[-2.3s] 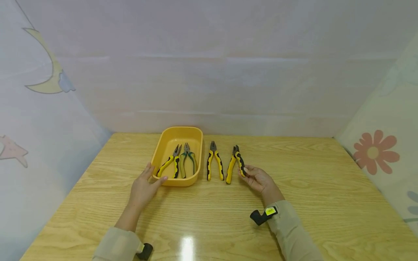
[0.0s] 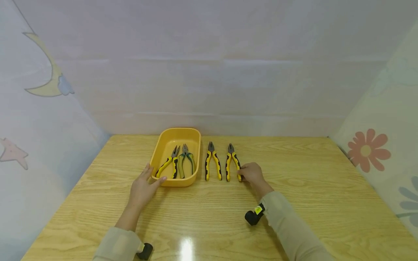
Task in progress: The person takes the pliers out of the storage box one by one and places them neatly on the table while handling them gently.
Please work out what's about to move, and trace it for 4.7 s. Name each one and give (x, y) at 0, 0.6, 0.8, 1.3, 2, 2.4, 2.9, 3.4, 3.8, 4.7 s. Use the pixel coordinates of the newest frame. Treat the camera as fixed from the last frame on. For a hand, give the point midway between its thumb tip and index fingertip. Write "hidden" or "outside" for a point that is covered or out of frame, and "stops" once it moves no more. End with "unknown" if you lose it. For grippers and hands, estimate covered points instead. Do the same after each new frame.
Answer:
right hand: (243, 172) (245, 176) (243, 176) (244, 173) (236, 169) (227, 167) (218, 165) (209, 163) (203, 161) (196, 160)

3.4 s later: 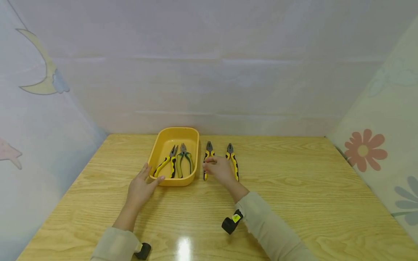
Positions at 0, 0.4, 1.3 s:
right hand: (207, 163) (201, 161) (194, 160)

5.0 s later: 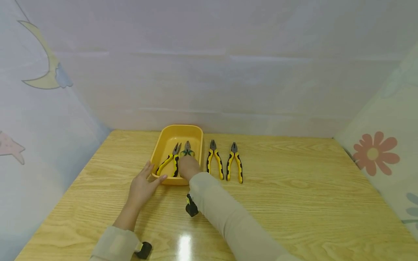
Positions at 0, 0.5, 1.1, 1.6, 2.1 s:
right hand: (186, 170) (188, 159) (185, 164) (187, 161) (192, 159)

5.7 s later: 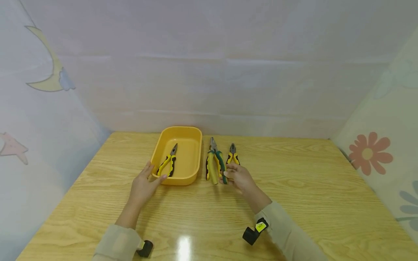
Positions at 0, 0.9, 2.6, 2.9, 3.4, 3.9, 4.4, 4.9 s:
green-handled pliers: (216, 159) (225, 160) (250, 165) stops
right hand: (228, 169) (237, 170) (262, 176) (263, 175) (262, 172) (263, 171) (263, 171) (262, 174)

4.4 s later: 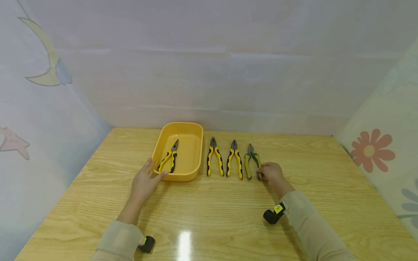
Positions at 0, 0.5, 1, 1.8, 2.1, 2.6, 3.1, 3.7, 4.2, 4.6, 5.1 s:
right hand: (264, 168) (263, 171) (265, 171) (250, 165) (240, 164) (223, 163) (209, 162) (197, 161) (192, 161) (187, 161) (184, 158)

